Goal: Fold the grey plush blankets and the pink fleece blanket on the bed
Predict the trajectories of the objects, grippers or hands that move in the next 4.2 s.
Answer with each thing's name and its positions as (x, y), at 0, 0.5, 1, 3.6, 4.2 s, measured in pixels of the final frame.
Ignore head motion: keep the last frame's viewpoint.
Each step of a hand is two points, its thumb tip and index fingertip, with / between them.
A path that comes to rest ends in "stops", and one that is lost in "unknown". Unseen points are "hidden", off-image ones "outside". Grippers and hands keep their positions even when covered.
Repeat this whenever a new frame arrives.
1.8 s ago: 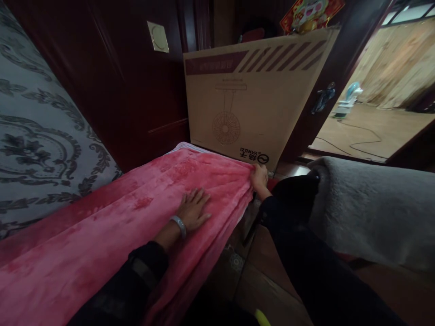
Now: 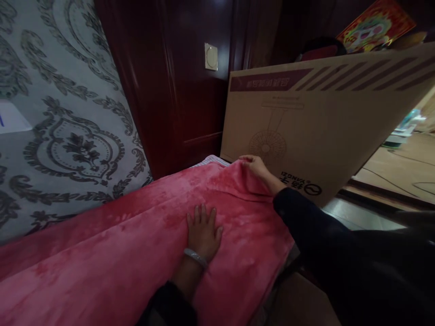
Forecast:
pink fleece blanket: (129, 267) (133, 278) (132, 280) (150, 245) (137, 278)
right hand: (243, 164)/(237, 159) (237, 170)/(231, 167) (235, 166)/(235, 167) (296, 189)/(292, 187) (294, 212)/(286, 206)

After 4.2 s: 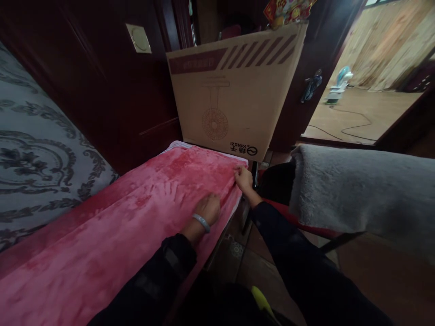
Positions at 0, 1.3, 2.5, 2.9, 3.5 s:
pink fleece blanket: (116, 249) (131, 245) (136, 237) (139, 240) (127, 248)
left hand: (215, 205)/(217, 203) (126, 199)/(126, 206) (119, 201)/(116, 208) (118, 202)/(116, 208) (115, 201)/(116, 205)

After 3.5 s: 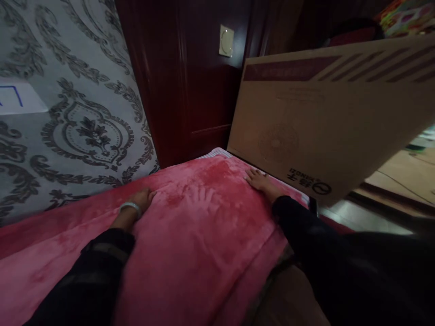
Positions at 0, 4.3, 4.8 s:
pink fleece blanket: (150, 249) outside outside
right hand: (245, 178)/(245, 171) outside outside

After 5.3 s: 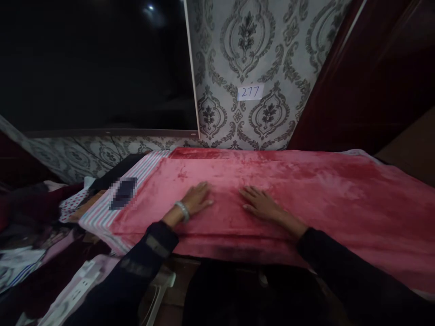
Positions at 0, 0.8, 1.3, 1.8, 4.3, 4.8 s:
pink fleece blanket: (258, 199) (251, 191) (243, 195) (246, 191) (252, 191) (255, 184)
left hand: (213, 201)/(212, 186) (192, 172)/(191, 166) unknown
right hand: (243, 204)/(239, 191) (249, 178)/(245, 171) (251, 166)/(250, 160) (264, 168)/(262, 159) (368, 161)/(366, 157) (400, 179)/(397, 173)

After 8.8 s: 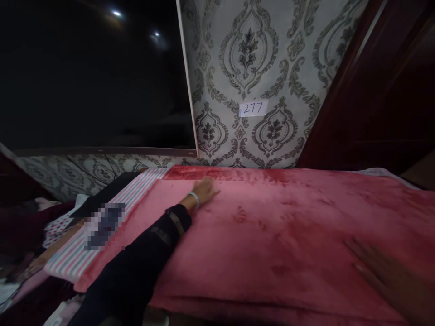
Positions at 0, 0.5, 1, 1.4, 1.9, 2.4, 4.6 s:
pink fleece blanket: (262, 235) (261, 238) (260, 232) (260, 231) (254, 226) (258, 224) (278, 223)

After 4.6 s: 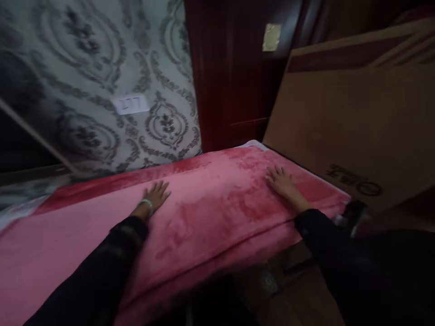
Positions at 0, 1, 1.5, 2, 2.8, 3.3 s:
pink fleece blanket: (180, 217) (177, 226) (178, 232) (153, 259) (156, 250) (160, 250)
left hand: (167, 193)/(169, 186) (170, 259)/(172, 236) outside outside outside outside
right hand: (267, 178)/(268, 171) (255, 201)/(253, 191) unknown

